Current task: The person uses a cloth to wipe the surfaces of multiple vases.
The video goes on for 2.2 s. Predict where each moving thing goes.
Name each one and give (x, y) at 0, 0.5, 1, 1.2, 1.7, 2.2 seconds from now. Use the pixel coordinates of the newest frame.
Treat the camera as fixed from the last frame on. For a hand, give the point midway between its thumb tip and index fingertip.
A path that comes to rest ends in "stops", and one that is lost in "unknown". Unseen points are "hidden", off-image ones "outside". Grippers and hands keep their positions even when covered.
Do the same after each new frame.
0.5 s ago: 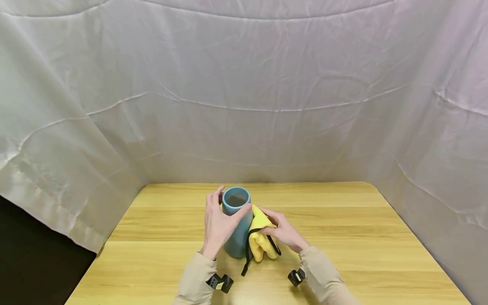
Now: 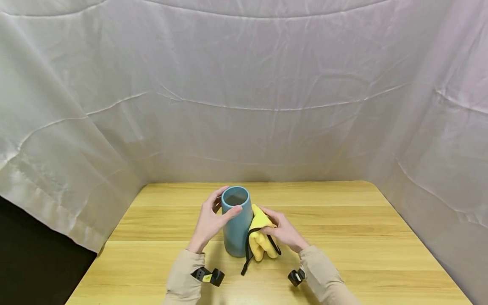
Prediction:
yellow cloth with black trim: (262, 235) (260, 235) (259, 229) (257, 221) (256, 215) hidden
right hand: (258, 217) (258, 217) (256, 211) (255, 203) (253, 197) unknown

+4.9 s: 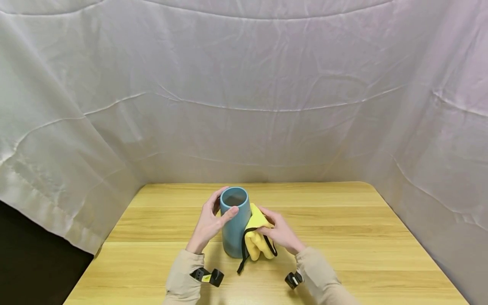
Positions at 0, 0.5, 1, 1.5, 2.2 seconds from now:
yellow cloth with black trim: (258, 234) (258, 236) (258, 234) (255, 219) (257, 224)
right hand: (255, 216) (256, 218) (256, 216) (253, 201) (253, 205)

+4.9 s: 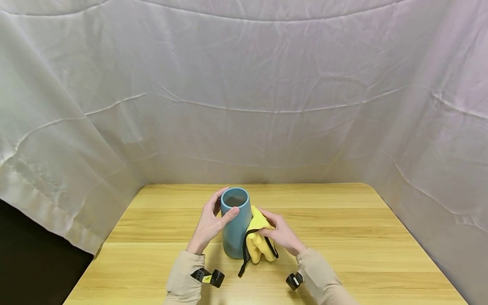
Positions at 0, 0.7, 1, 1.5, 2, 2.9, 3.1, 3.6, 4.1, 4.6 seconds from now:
yellow cloth with black trim: (259, 236) (259, 233) (257, 222) (256, 220) (259, 233) (259, 231) (257, 224) (256, 219) (258, 229) (259, 236)
right hand: (256, 219) (256, 215) (254, 205) (253, 202) (256, 216) (255, 214) (254, 206) (253, 201) (254, 212) (256, 219)

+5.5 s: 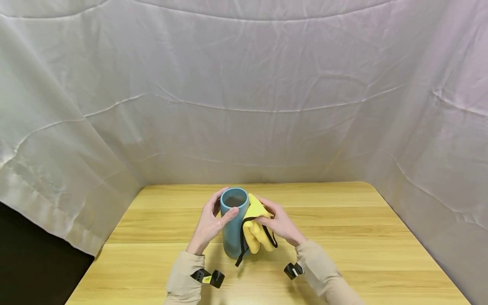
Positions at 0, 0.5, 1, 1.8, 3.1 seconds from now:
yellow cloth with black trim: (257, 225) (256, 220) (258, 229) (265, 232) (293, 245)
right hand: (254, 206) (252, 202) (254, 212) (264, 212) (274, 240)

